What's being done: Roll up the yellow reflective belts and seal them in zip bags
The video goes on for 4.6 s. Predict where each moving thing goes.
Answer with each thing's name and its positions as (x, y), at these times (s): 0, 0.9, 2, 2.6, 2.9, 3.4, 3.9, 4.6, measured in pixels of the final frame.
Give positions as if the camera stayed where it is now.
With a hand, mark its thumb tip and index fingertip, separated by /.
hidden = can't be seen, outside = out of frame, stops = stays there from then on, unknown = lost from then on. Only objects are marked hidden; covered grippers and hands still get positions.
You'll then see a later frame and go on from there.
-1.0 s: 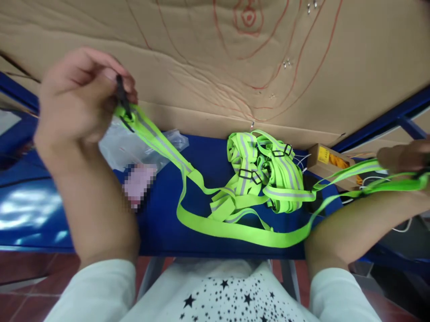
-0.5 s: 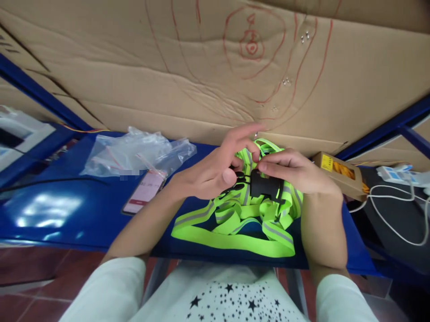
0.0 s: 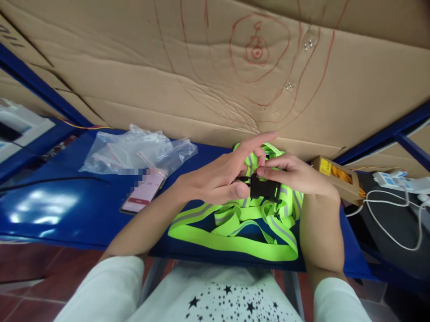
yellow reflective belt with black buckle: (241, 217) (237, 217) (236, 217) (246, 193) (242, 188) (247, 176) (255, 170) (235, 160)
right hand: (254, 172)/(261, 185) (248, 173)/(255, 182) (244, 163)/(247, 173) (277, 134)/(269, 129) (283, 140)/(260, 124) (291, 184)/(272, 119) (285, 132)/(272, 121) (292, 191)/(262, 170)

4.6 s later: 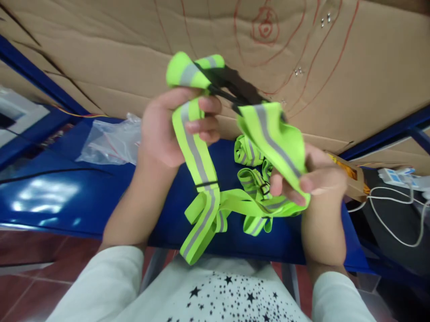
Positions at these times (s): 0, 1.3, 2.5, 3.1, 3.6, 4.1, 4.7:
yellow reflective belt with black buckle: (239, 152) (247, 166) (247, 174) (241, 180) (249, 176) (243, 178) (247, 179)
left hand: (203, 87)/(195, 97) (263, 139)/(263, 140) (275, 157)/(269, 138) (269, 156)/(268, 150) (276, 167)/(273, 167) (270, 180)/(273, 176) (271, 177)/(271, 169)
right hand: (302, 188)/(268, 163) (285, 120)/(270, 126) (266, 135)/(253, 137) (265, 151)/(288, 106) (274, 131)/(272, 147) (267, 145)/(253, 141) (246, 170)/(250, 125)

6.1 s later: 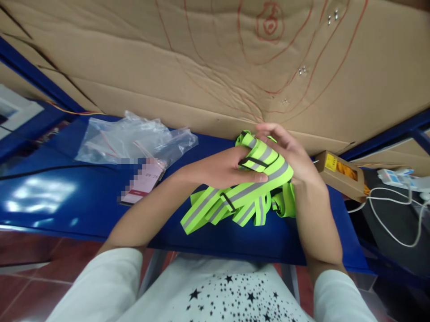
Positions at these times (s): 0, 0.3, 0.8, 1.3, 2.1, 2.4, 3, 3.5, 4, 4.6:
yellow reflective belt with black buckle: (254, 177) (250, 174) (268, 158) (261, 151) (268, 163) (274, 151) (293, 142) (305, 137) (294, 150) (281, 160)
left hand: (274, 180)/(271, 175) (271, 179)/(265, 171) (273, 185)/(272, 183) (265, 179)/(263, 176) (270, 190)/(273, 190) (266, 170)/(260, 173) (265, 166)/(262, 158) (261, 174)/(269, 162) (252, 159)/(256, 154) (273, 195)/(269, 193)
right hand: (262, 139)/(255, 130) (250, 165)/(245, 154) (278, 133)/(272, 144) (272, 127)/(267, 124) (267, 145)/(267, 138) (284, 131)/(284, 134) (315, 118)/(306, 127) (335, 110)/(322, 117) (316, 128)/(307, 128) (289, 144)/(278, 142)

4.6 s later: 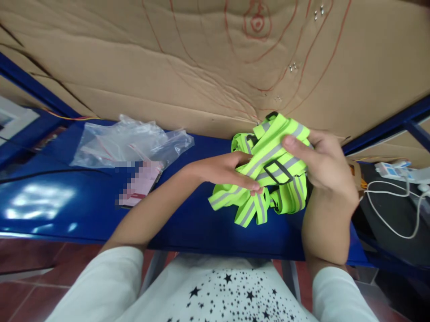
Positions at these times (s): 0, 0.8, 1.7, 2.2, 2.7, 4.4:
yellow reflective belt with black buckle: (272, 157) (252, 160) (258, 161) (265, 152) (247, 154) (261, 161)
left hand: (266, 192)/(263, 191) (261, 177)/(260, 176) (263, 192)/(274, 178) (262, 192)/(272, 177) (253, 179)/(261, 165) (255, 189)/(246, 193)
right hand: (278, 140)/(269, 139) (248, 164)/(246, 136) (262, 137)/(260, 135) (272, 128)/(263, 134) (258, 134)/(254, 128) (262, 126)/(252, 135)

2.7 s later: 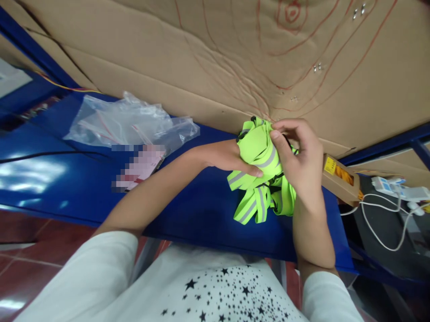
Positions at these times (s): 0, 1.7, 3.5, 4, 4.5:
yellow reflective belt with black buckle: (259, 152) (274, 161) (281, 177) (281, 180) (280, 183)
clear plastic zip bag: (175, 134) (175, 134) (171, 133) (202, 142) (219, 172)
left hand: (262, 178)/(269, 165) (266, 189)/(254, 192) (152, 136)/(166, 132) (204, 157)/(196, 160) (222, 204)/(244, 170)
right hand: (277, 134)/(271, 127) (281, 125)/(266, 134) (281, 180)/(278, 171) (282, 182)/(278, 174) (281, 184)/(276, 176)

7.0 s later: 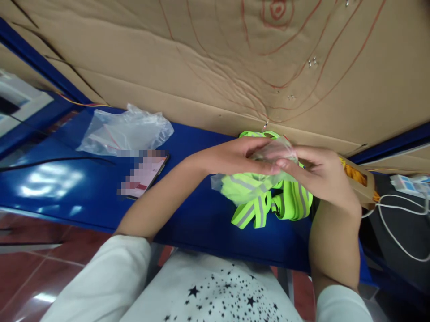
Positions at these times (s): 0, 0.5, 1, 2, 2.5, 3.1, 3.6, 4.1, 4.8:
yellow reflective belt with black buckle: (245, 183) (262, 172) (262, 171) (253, 171) (254, 170) (256, 173) (256, 171) (257, 170) (260, 167)
clear plastic zip bag: (254, 170) (264, 165) (266, 166) (255, 166) (255, 167) (257, 169) (257, 168) (258, 166) (261, 163)
left hand: (280, 172)/(288, 151) (267, 167)/(280, 147) (255, 162)/(252, 162) (258, 160)/(254, 161) (258, 159)/(254, 162) (262, 161)/(259, 163) (260, 156)/(261, 159) (262, 151)/(263, 156) (255, 150)/(256, 153)
right hand: (278, 165)/(268, 159) (293, 178)/(298, 177) (302, 173)/(300, 168) (288, 163)/(289, 163) (289, 165)/(288, 164) (282, 167)/(282, 165) (281, 163)/(282, 162) stops

